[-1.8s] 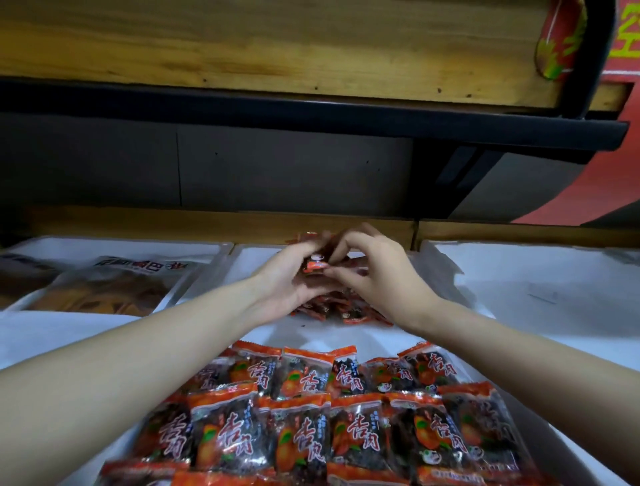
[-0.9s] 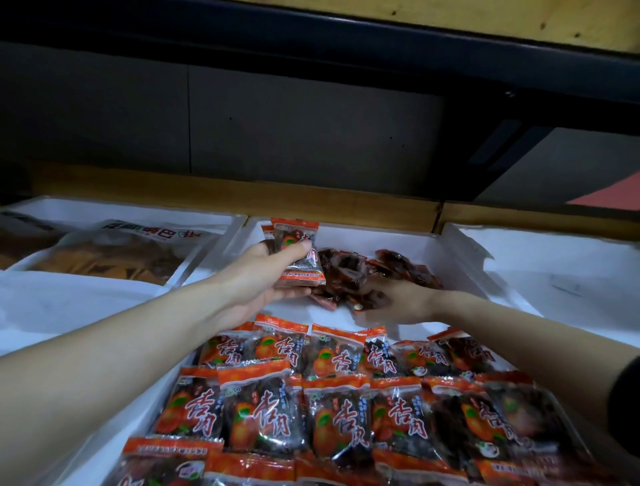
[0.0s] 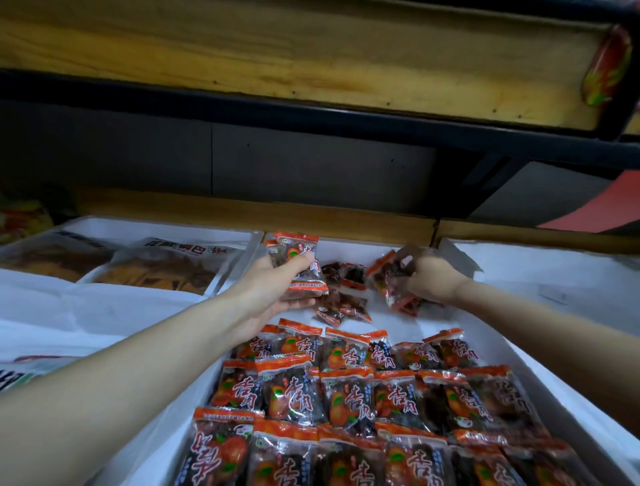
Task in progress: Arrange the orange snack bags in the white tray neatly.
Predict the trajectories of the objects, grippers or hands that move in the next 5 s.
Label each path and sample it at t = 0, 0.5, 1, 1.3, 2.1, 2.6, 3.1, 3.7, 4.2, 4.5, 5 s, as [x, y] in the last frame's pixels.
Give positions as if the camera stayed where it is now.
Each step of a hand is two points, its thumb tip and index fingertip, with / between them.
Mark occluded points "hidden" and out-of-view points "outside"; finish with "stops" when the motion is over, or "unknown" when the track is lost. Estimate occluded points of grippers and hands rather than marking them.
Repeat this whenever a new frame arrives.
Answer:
orange snack bag: [301, 265] [290, 274] [305, 289] [310, 297] [352, 322] [401, 393] stops
orange snack bag: [275, 253] [260, 265] [274, 279] [280, 286] [307, 303] [301, 303] [332, 319] [370, 355] [379, 352] [378, 363] [301, 440]
orange snack bag: [392, 273] [386, 335] [375, 339] stops
left hand: [316, 252]/[315, 255] [306, 257]/[308, 262] [319, 273]/[317, 276] [328, 282]/[327, 285] [336, 295]/[343, 296] [308, 285]/[321, 285] [343, 316]/[345, 317] [292, 375]/[271, 370] [303, 347]/[302, 357] [308, 338]/[307, 341] [255, 466]/[261, 428]
right hand: [389, 278]/[394, 261] [394, 344]/[386, 312] [368, 340]/[371, 309] [364, 343]/[369, 308] [361, 299]/[369, 305] [396, 361]/[404, 362] [365, 298]/[363, 279] [369, 319]/[370, 329] [384, 317]/[383, 329] [382, 328]/[381, 341] [304, 394]/[302, 413]

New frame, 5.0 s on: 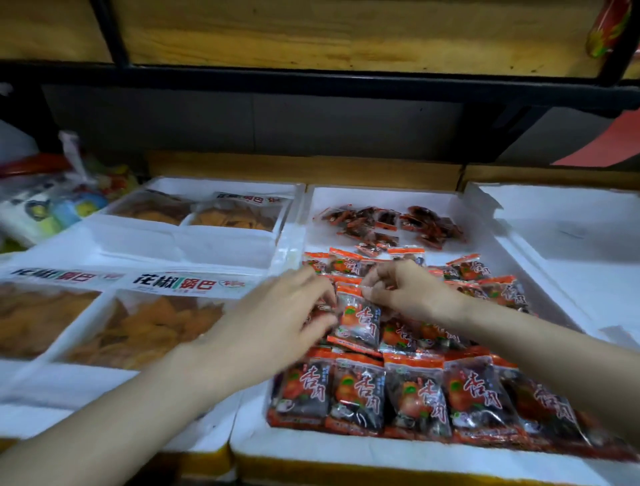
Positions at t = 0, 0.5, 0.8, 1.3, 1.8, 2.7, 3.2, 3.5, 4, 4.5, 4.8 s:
orange snack bag: hidden hidden hidden hidden [367, 239] [337, 210] [279, 192] [284, 202] [333, 225] [351, 262] [351, 264]
orange snack bag: hidden hidden hidden hidden [397, 231] [399, 191] [318, 258] [317, 261] [316, 256] stops
left hand: [344, 309]/[342, 295] [367, 374]/[369, 323] [371, 353]/[362, 319] [374, 233]/[371, 212] [377, 240]/[364, 239] [345, 196]/[339, 193] [284, 174]/[276, 168] [284, 181]/[283, 183] [334, 199]/[337, 204] [335, 266]/[339, 239] [333, 268]/[337, 239]
right hand: [361, 288]/[362, 296] [347, 336]/[335, 303] [360, 318]/[347, 290] [414, 216]/[410, 205] [389, 236]/[388, 238] [390, 187]/[394, 186] [310, 244]/[324, 253] [303, 244]/[310, 244] [333, 215]/[333, 217] [353, 248]/[354, 243] [341, 266]/[334, 244]

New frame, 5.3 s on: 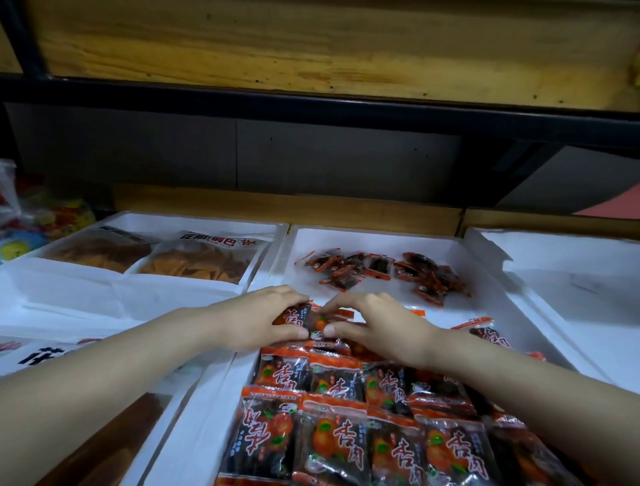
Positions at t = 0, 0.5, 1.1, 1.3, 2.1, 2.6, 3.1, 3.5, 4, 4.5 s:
orange snack bag: hidden hidden [355, 289] [354, 291] [368, 291] [373, 242] [336, 236] [334, 232] [313, 227] [302, 228]
orange snack bag: hidden hidden [427, 287] [424, 277] [420, 266] [400, 235] [366, 246] [362, 245] [343, 237] [332, 242]
orange snack bag: hidden hidden hidden hidden [415, 297] [415, 297] [415, 297] [408, 294] [423, 243] [375, 324]
left hand: [314, 328]/[318, 302] [356, 270]/[354, 258] [359, 293]/[362, 280] [358, 301]/[364, 264] [373, 294]/[366, 280] [384, 230]/[396, 237] [365, 242]/[362, 238] [360, 244]/[355, 229] [343, 233]/[333, 221] [333, 237]/[321, 226]
right hand: [318, 324]/[313, 303] [438, 281]/[437, 250] [423, 308]/[413, 272] [424, 293]/[413, 268] [406, 273]/[409, 266] [399, 236]/[403, 220] [414, 246]/[406, 235] [397, 309]/[405, 284] [420, 232]/[422, 236] [363, 310]/[371, 317]

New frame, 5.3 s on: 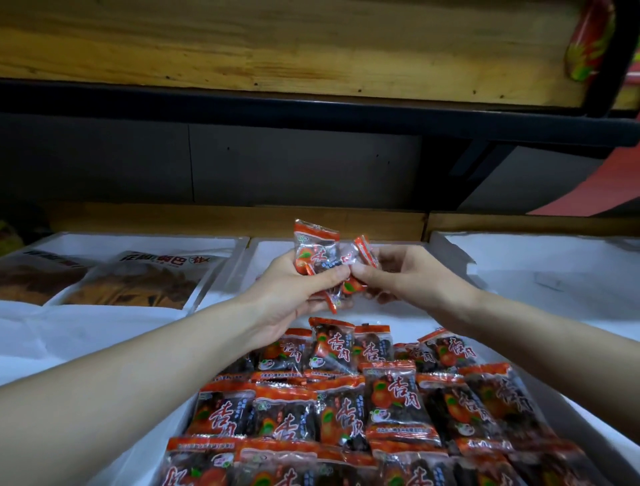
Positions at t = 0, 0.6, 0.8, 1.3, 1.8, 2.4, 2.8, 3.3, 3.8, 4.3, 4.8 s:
orange snack bag: [315, 251] [369, 268] [375, 262] [355, 271] [385, 282] [452, 322] [451, 342] stops
orange snack bag: [349, 273] [412, 303] [423, 299] [420, 344] [417, 345] stops
bunch of orange snack bags: [354, 280] [354, 280] [354, 280] [354, 280] [354, 280] [354, 280] [354, 280] [354, 280] [348, 279] [347, 283] [349, 297]
left hand: [350, 271]/[348, 253] [397, 288]/[392, 267] [401, 277]/[398, 262] [370, 255]/[370, 255] [400, 300]/[395, 281] [434, 343]/[395, 308] [434, 363]/[425, 314] [423, 328]/[410, 297] [315, 285]/[309, 262] [326, 297]/[325, 277] [332, 322]/[320, 281]
right hand: [347, 267]/[344, 269] [402, 329]/[407, 310] [402, 300]/[399, 303] [407, 324]/[415, 333] [418, 270]/[402, 272] [439, 297]/[443, 310] [434, 312]/[442, 327] [425, 318]/[414, 292] [391, 299]/[387, 261] [374, 307]/[363, 273] [366, 316]/[361, 277]

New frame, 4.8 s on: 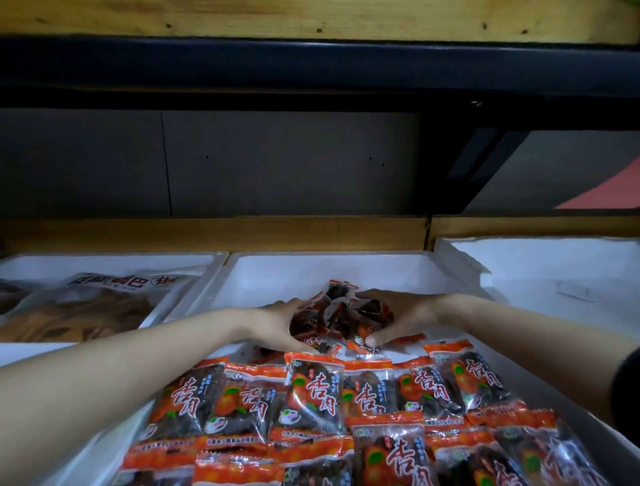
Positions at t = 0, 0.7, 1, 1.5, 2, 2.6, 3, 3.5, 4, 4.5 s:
orange snack bag: hidden [256, 317] [247, 271] [262, 277] [238, 282] [241, 289] [225, 296] [187, 327] [41, 345] outside
orange snack bag: hidden [379, 311] [365, 247] [275, 262] [249, 272] [252, 280] [234, 286] [199, 312] [37, 324] outside
orange snack bag: hidden hidden hidden hidden [357, 340] [364, 338] [302, 278] [266, 341] [175, 329] [138, 463]
bunch of orange snack bags: [340, 319] [301, 326] stops
left hand: [321, 351]/[308, 300] [271, 326]/[267, 303] [250, 255]/[243, 251] [260, 239]/[281, 249] [254, 264]/[255, 265] [258, 272]/[259, 270] [248, 271]/[237, 261] [238, 309]/[255, 283] [107, 302]/[112, 275] outside
right hand: [361, 342]/[355, 294] [379, 302]/[378, 302] [372, 239]/[376, 245] [300, 258]/[280, 245] [327, 267]/[329, 243] [352, 338]/[353, 324] [298, 234]/[318, 244] [259, 252]/[291, 278] [207, 298]/[207, 330] [141, 407]/[177, 409]

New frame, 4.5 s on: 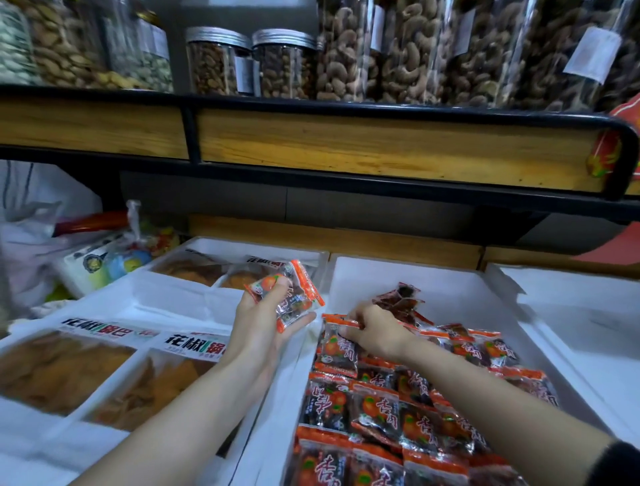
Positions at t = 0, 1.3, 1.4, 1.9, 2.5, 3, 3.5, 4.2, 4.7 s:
orange snack bag: [280, 299] [332, 335] [341, 339] [346, 322] [328, 314] [349, 324] [364, 325] [415, 370] [417, 374]
orange snack bag: [293, 292] [380, 317] [379, 320] [380, 343] [378, 353] [375, 364] [376, 370] stops
orange snack bag: [339, 346] hidden hidden hidden [338, 360] stops
left hand: [289, 275]/[287, 269] [330, 319]/[336, 316] [349, 326]/[347, 316] [369, 328]/[352, 290] [335, 305]/[329, 293] [357, 319]/[343, 307] [367, 324]/[366, 314] [396, 398]/[392, 354] [396, 398]/[391, 356]
right hand: [335, 326]/[345, 331] [404, 301]/[399, 311] [403, 305]/[398, 313] [374, 338]/[373, 301] [382, 341]/[400, 345] [366, 364]/[393, 344] [373, 328]/[376, 328] [406, 346]/[411, 348] [413, 393]/[398, 359]

